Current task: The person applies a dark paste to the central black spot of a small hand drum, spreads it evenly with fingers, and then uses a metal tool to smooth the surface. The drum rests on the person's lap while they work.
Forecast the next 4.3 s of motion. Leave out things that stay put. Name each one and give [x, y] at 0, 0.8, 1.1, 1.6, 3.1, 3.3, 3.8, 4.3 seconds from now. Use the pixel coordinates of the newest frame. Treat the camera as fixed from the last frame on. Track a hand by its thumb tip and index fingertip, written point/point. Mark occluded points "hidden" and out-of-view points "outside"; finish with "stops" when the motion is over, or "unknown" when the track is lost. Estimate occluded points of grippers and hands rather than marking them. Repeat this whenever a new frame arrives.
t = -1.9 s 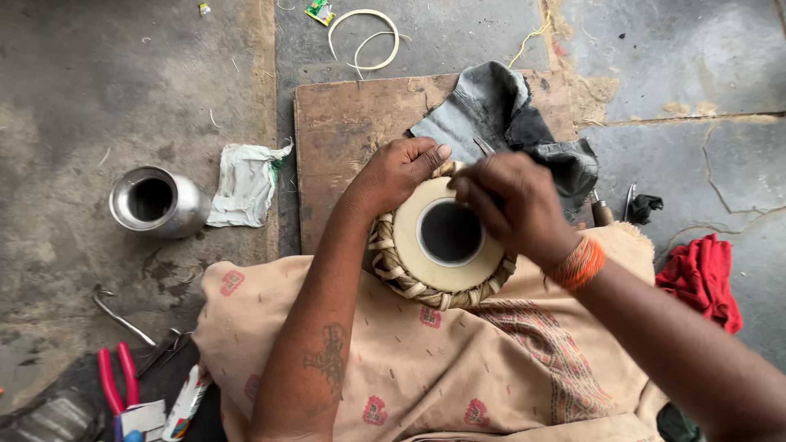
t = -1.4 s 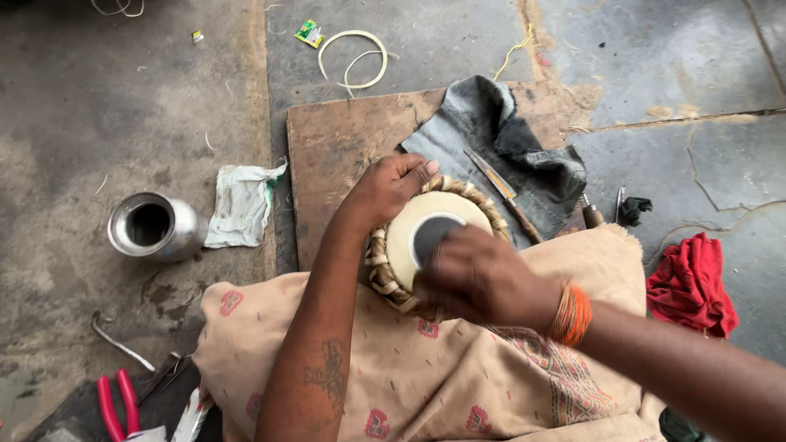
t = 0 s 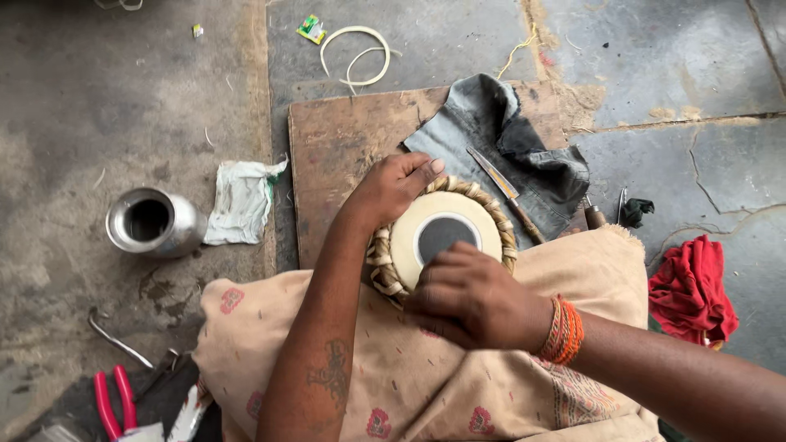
right hand: [423, 287]/[427, 275] [425, 209]/[429, 204] [430, 239]/[432, 230] [422, 256]/[425, 248] [410, 275]/[408, 263] [418, 267]/[421, 256] [420, 264]/[409, 244] [420, 251]/[417, 241]

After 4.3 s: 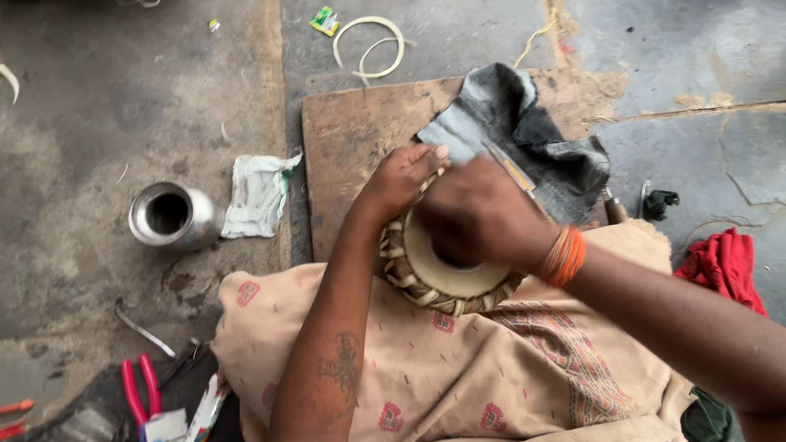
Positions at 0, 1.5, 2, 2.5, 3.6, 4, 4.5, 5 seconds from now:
right hand: [435, 245]/[432, 235] [423, 259]/[410, 252] [417, 224]/[410, 210] [418, 267]/[415, 255] [422, 255]/[411, 252] [436, 226]/[424, 206] [436, 253]/[433, 236] [459, 253]/[465, 244]

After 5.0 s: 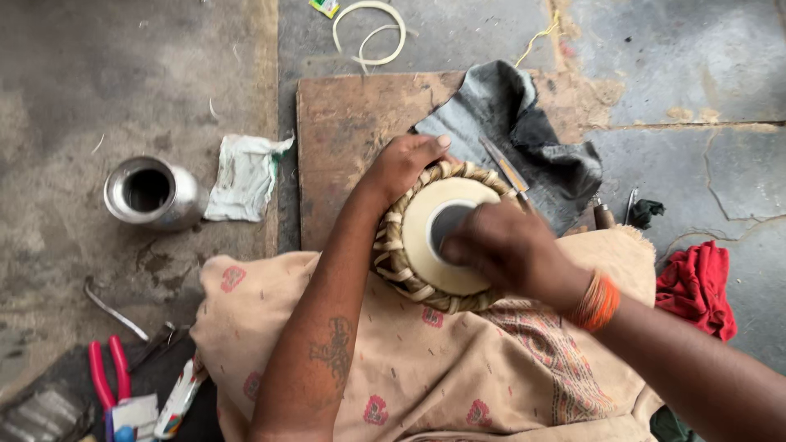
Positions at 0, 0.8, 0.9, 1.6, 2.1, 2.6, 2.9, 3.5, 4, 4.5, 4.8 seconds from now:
right hand: [455, 249]/[462, 240] [461, 220]/[467, 216] [447, 253]/[452, 244] [441, 265]/[445, 257] [449, 220]/[445, 212] [436, 244]/[427, 230] [434, 212]/[435, 202] [426, 219]/[423, 207] [417, 245]/[410, 244] [430, 206]/[422, 199] [424, 217]/[427, 210]

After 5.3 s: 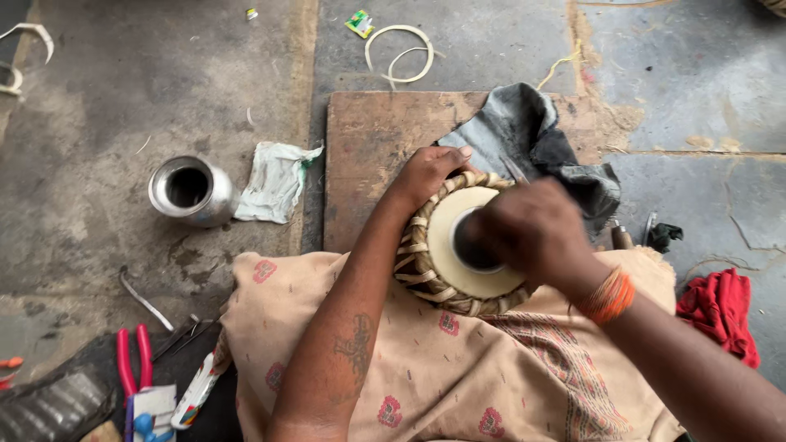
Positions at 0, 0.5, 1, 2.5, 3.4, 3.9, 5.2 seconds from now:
small hand drum with braided rim: [474, 242] [472, 245] [467, 240] [478, 249] [469, 252] [474, 248] [467, 270]
left hand: [470, 151]/[477, 174] [462, 154]/[467, 176] [457, 151]/[467, 167] [485, 187]/[487, 196] [464, 168]/[481, 182] [461, 165]/[477, 181] [470, 195]/[464, 209]
right hand: [470, 235]/[488, 235] [427, 272]/[427, 259] [443, 221]/[445, 213] [444, 316]/[452, 298] [452, 237]/[457, 229] [437, 267]/[435, 263] [498, 207]/[494, 198]

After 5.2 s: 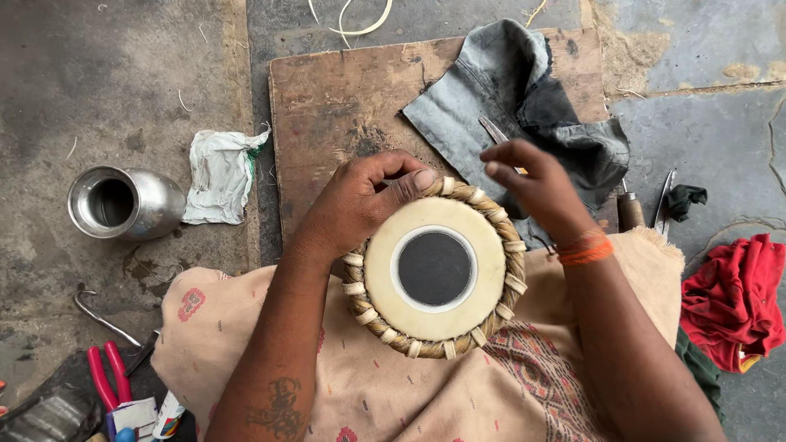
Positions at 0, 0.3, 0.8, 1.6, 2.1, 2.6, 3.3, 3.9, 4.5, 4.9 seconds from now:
small hand drum with braided rim: [435, 268] [488, 272] [501, 269] [437, 273] [419, 265] [426, 254] [432, 258] [429, 244] [443, 241] [448, 233]
grey cloth with black stains: [518, 110] [518, 110] [518, 110] [518, 110] [533, 124] [523, 109] stops
left hand: [431, 178]/[431, 190] [449, 172]/[444, 174] [504, 370]/[520, 256] [408, 382]/[392, 276] [395, 346]/[373, 265] [451, 198]/[440, 151] [435, 184]/[444, 167] [404, 170]/[393, 169] [451, 166]/[464, 154] [455, 153]/[467, 146]
right hand: [482, 174]/[480, 161] [526, 216]/[479, 176] [554, 212]/[497, 175] [533, 149]/[540, 121] [631, 97]/[656, 82] [564, 156]/[564, 96] [576, 153]/[578, 93] [582, 135]/[582, 103] [530, 281]/[531, 198] [509, 296]/[511, 194]

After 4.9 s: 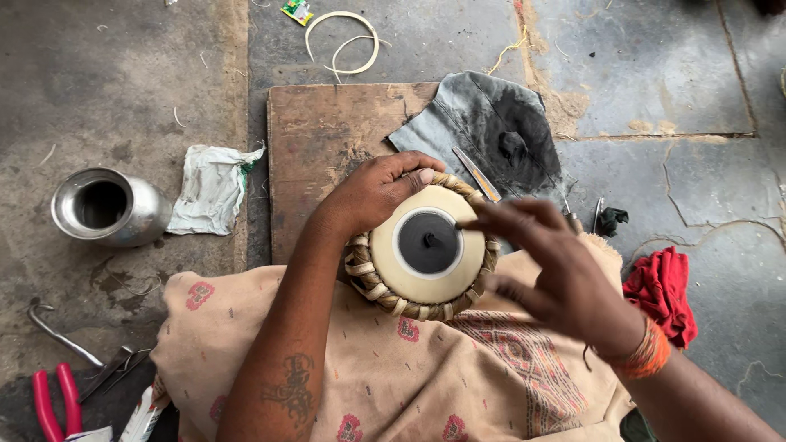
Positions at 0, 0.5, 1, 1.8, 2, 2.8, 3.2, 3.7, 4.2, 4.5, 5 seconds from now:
small hand drum with braided rim: [425, 244] [422, 258] [421, 262] [426, 246] [428, 248] [432, 256] [428, 253] [423, 257] [428, 243] [428, 251] [429, 256]
left hand: [433, 175]/[440, 172] [429, 187]/[435, 183] [425, 190]/[432, 185] [444, 174]/[453, 174] [447, 175]/[457, 173] [445, 179]/[446, 177] [433, 178]/[427, 167] [440, 190]/[436, 186] [433, 168]/[413, 153] [444, 185]/[451, 170] [444, 190]/[448, 178]
right hand: [483, 286]/[482, 203] [532, 189]/[528, 145] [530, 191]/[522, 155] [442, 322]/[431, 235] [463, 321]/[455, 228] [423, 357]/[421, 249] [453, 342]/[453, 240] [427, 350]/[434, 244] [466, 332]/[469, 234] [436, 346]/[431, 241] [434, 340]/[436, 237]

